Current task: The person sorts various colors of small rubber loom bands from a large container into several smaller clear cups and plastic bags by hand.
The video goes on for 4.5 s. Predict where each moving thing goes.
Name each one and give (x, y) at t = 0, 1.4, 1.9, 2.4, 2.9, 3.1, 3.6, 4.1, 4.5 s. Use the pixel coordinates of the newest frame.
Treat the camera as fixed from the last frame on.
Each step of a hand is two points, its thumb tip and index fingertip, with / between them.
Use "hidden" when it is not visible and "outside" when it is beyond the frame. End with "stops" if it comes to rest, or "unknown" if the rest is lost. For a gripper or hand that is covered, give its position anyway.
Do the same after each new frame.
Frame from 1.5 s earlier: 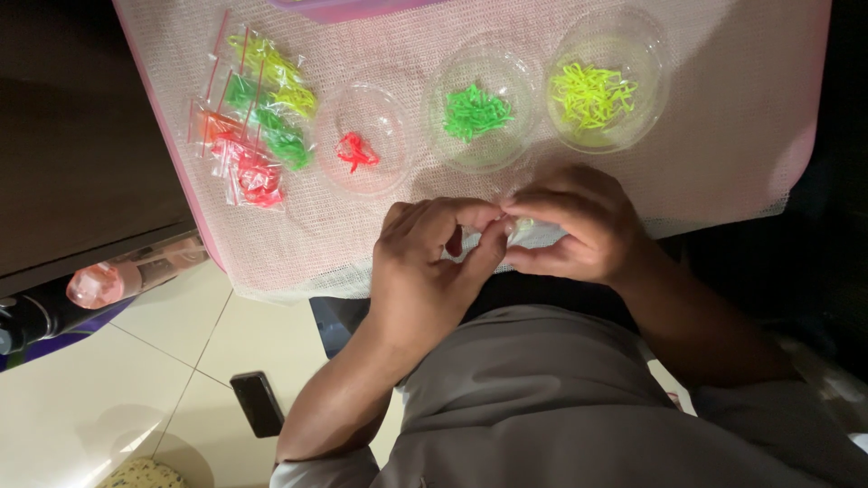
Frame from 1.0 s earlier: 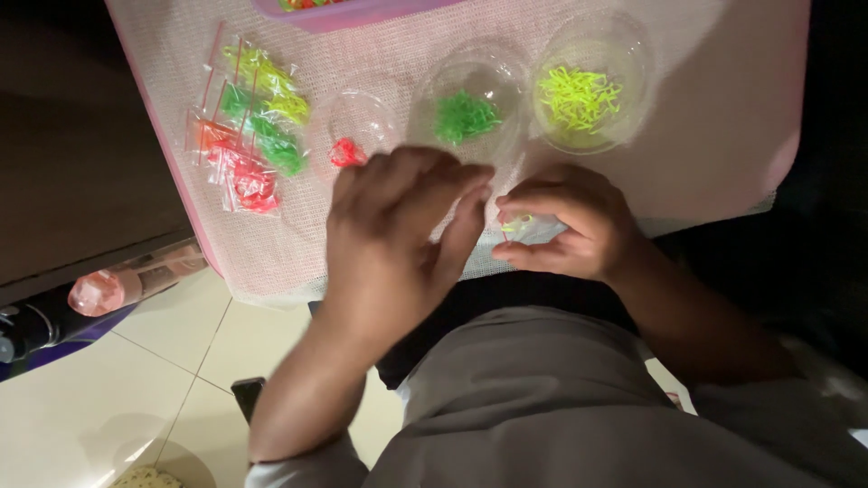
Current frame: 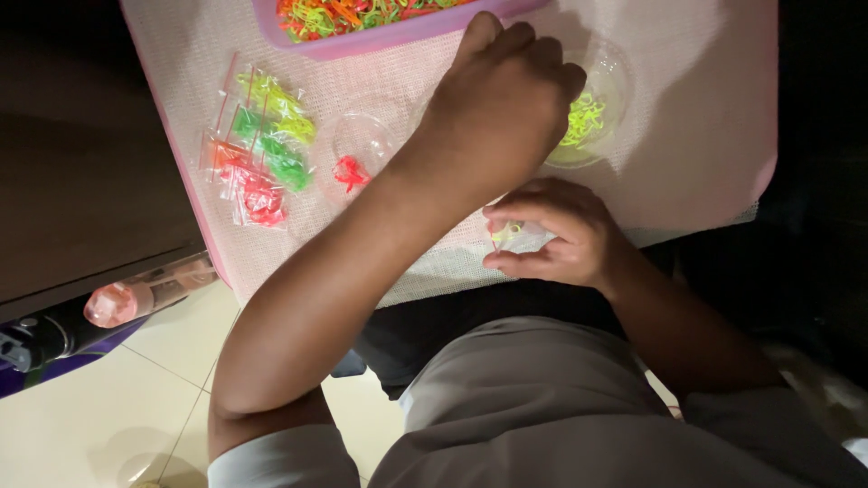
pinch of yellow loom bands: hidden (480, 225) (485, 244) (487, 230) (486, 232) (485, 235) (486, 233) (497, 232) (511, 234)
left hand: (539, 103)/(545, 108) (467, 240)/(466, 231) (472, 255)/(472, 246) (469, 240)/(470, 237) (473, 247)/(469, 244) (473, 246)/(472, 246) (473, 241)/(471, 239) (482, 258)/(487, 236) (491, 270)/(498, 233)

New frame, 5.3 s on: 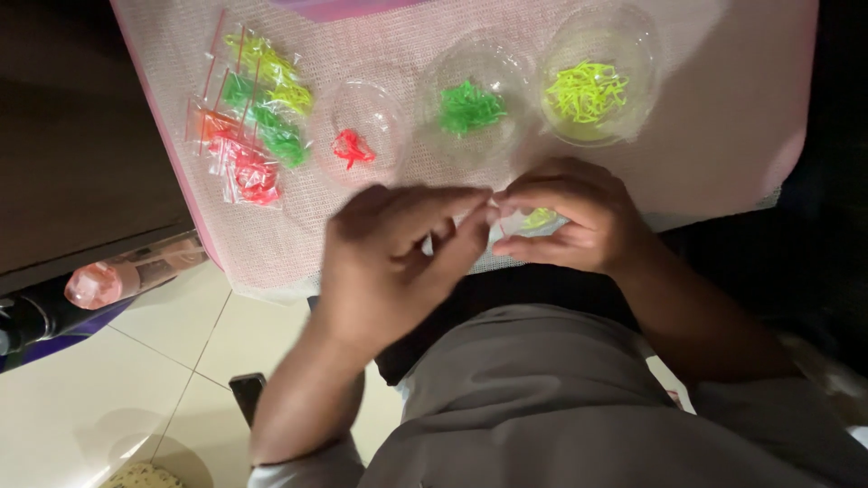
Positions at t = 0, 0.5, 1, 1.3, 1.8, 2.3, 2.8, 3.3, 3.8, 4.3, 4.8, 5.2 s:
pinch of yellow loom bands: hidden hidden hidden hidden hidden hidden hidden (513, 192) (491, 214) (497, 225) (507, 211) hidden
left hand: (488, 210)/(488, 203) (574, 94)/(579, 101) (578, 83)/(584, 98) (569, 90)/(577, 93) (575, 89)/(586, 85) (593, 99)/(594, 85) (585, 86)/(597, 84) (494, 183)/(511, 178) (474, 215)/(478, 212) (485, 228)/(486, 226) (494, 218)/(492, 216) (495, 238)/(497, 219)
right hand: (494, 250)/(503, 201) (495, 251)/(514, 216) (492, 252)/(510, 218) (492, 252)/(506, 214) (491, 248)/(504, 211) (494, 249)/(508, 210) (494, 248)/(507, 210) (496, 246)/(510, 198) (489, 241)/(501, 189) stops

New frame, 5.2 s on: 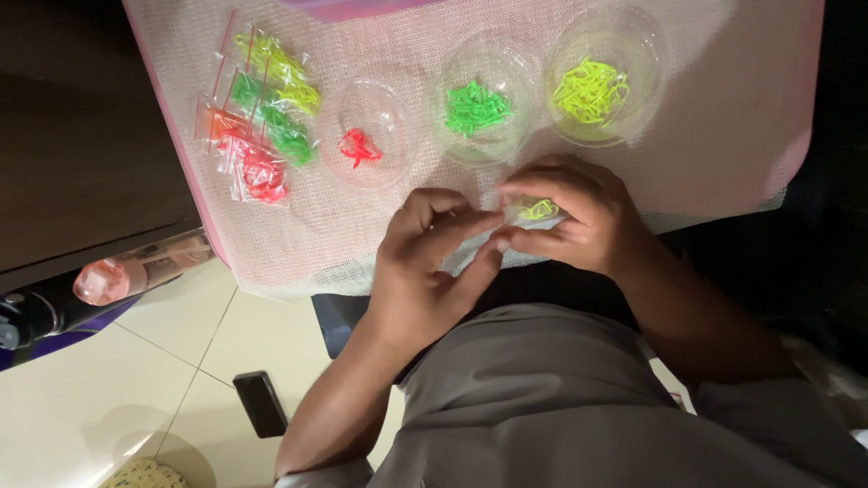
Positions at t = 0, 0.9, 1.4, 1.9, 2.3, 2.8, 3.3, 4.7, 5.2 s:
pinch of yellow loom bands: hidden hidden hidden hidden (585, 92) (497, 204) (506, 211) hidden (502, 224)
left hand: (498, 234)/(500, 215) (547, 108)/(538, 110) (571, 72)/(573, 75) (582, 72)/(574, 87) (566, 99)/(568, 107) (484, 207)/(490, 201) (494, 213)/(497, 203) (486, 235)/(510, 214) (484, 228)/(510, 206)
right hand: (496, 232)/(501, 184) (491, 238)/(513, 200) (492, 238)/(524, 203) (487, 241)/(499, 195) (490, 241)/(501, 191) (504, 235)/(514, 176) (504, 233)/(513, 177) (498, 227)/(500, 184) (500, 231)/(497, 184)

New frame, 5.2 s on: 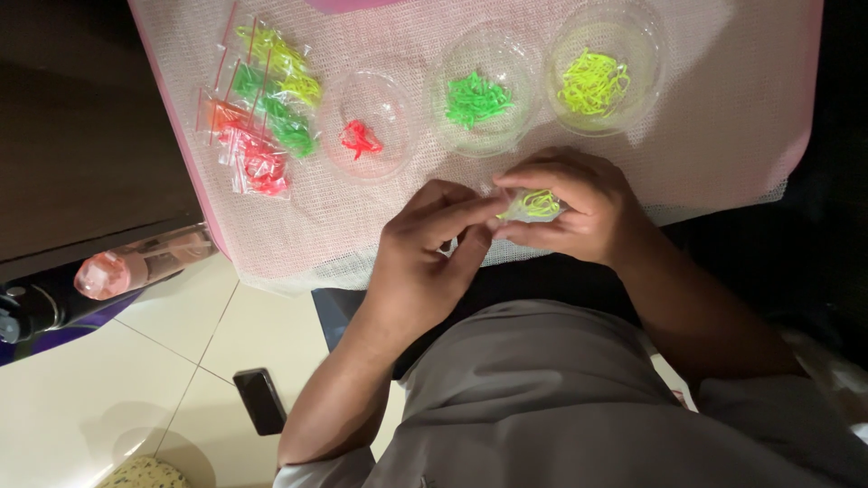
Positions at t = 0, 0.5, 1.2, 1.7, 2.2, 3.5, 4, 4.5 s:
small clear zip bag with yellow bands: (534, 205) (531, 205) (529, 202) (527, 203) (527, 204) (470, 221) (498, 290) (516, 279)
left hand: (486, 219)/(512, 196) (493, 217)/(503, 197) (482, 220)/(492, 204) (477, 217)/(493, 216) (485, 211)/(491, 203) (447, 226)/(451, 222) (468, 285)/(482, 283) (527, 305)/(521, 268)
right hand: (502, 223)/(499, 174) (497, 230)/(497, 177) (495, 225)/(498, 172) (492, 230)/(498, 175) (496, 230)/(497, 177) (501, 274)/(496, 187) (511, 256)/(470, 277) (530, 258)/(492, 270)

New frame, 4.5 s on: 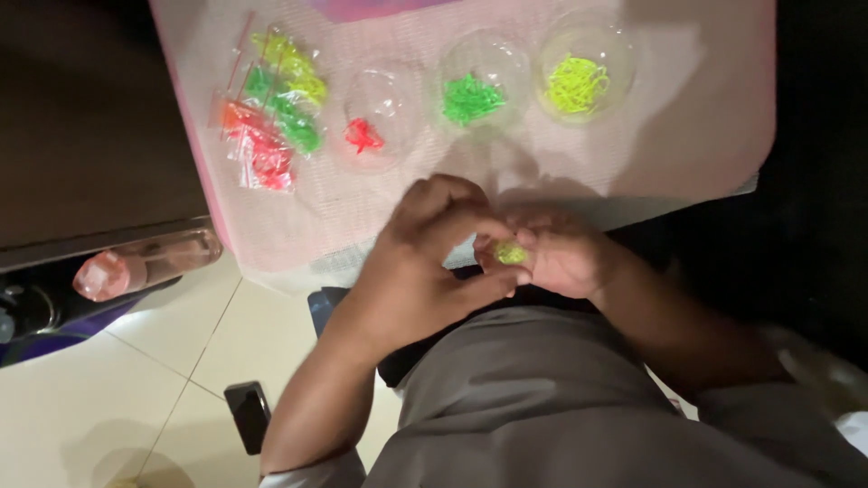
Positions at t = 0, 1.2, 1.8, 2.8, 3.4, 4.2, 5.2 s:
small clear zip bag with yellow bands: (510, 251) (586, 190) (558, 192) (515, 203) (507, 207) (484, 212) (487, 238)
left hand: (521, 269)/(515, 232) (573, 74)/(578, 74) (508, 114)/(525, 105) (488, 188)/(503, 170) (485, 206)/(495, 185) (460, 220)/(472, 206) (457, 228)/(457, 222)
right hand: (523, 235)/(488, 250) (620, 182)/(567, 184) (584, 177)/(539, 187) (526, 191)/(500, 208) (527, 191)/(490, 199) (490, 229)/(478, 208) (493, 226)/(488, 217)

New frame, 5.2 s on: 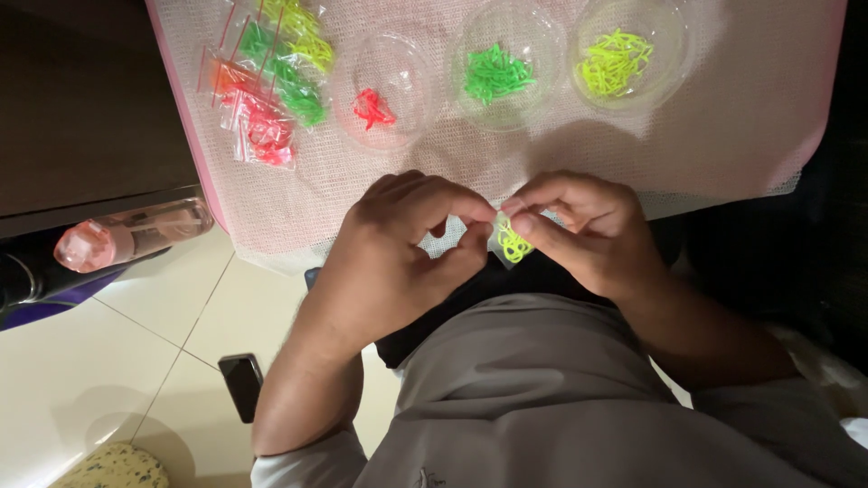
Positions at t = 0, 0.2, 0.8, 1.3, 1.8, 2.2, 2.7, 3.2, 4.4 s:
small clear zip bag with yellow bands: (513, 237) (512, 236) (512, 237) (514, 242) (502, 248) (423, 234) (282, 59) (312, 49) (313, 60)
left hand: (483, 228)/(487, 223) (482, 219)/(485, 198) (494, 221)/(493, 226) (496, 231)/(491, 237) (486, 234)/(485, 240) (394, 217)/(404, 219) (241, 56)/(252, 60) (279, 52)/(279, 57) (272, 49)/(244, 22)
right hand: (517, 222)/(511, 211) (520, 221)/(518, 210) (520, 216)/(516, 213) (514, 223)/(517, 223) (508, 229)/(507, 228) (522, 209)/(520, 215) (522, 204)/(517, 207) (523, 200)/(517, 201) (524, 198)/(519, 198)

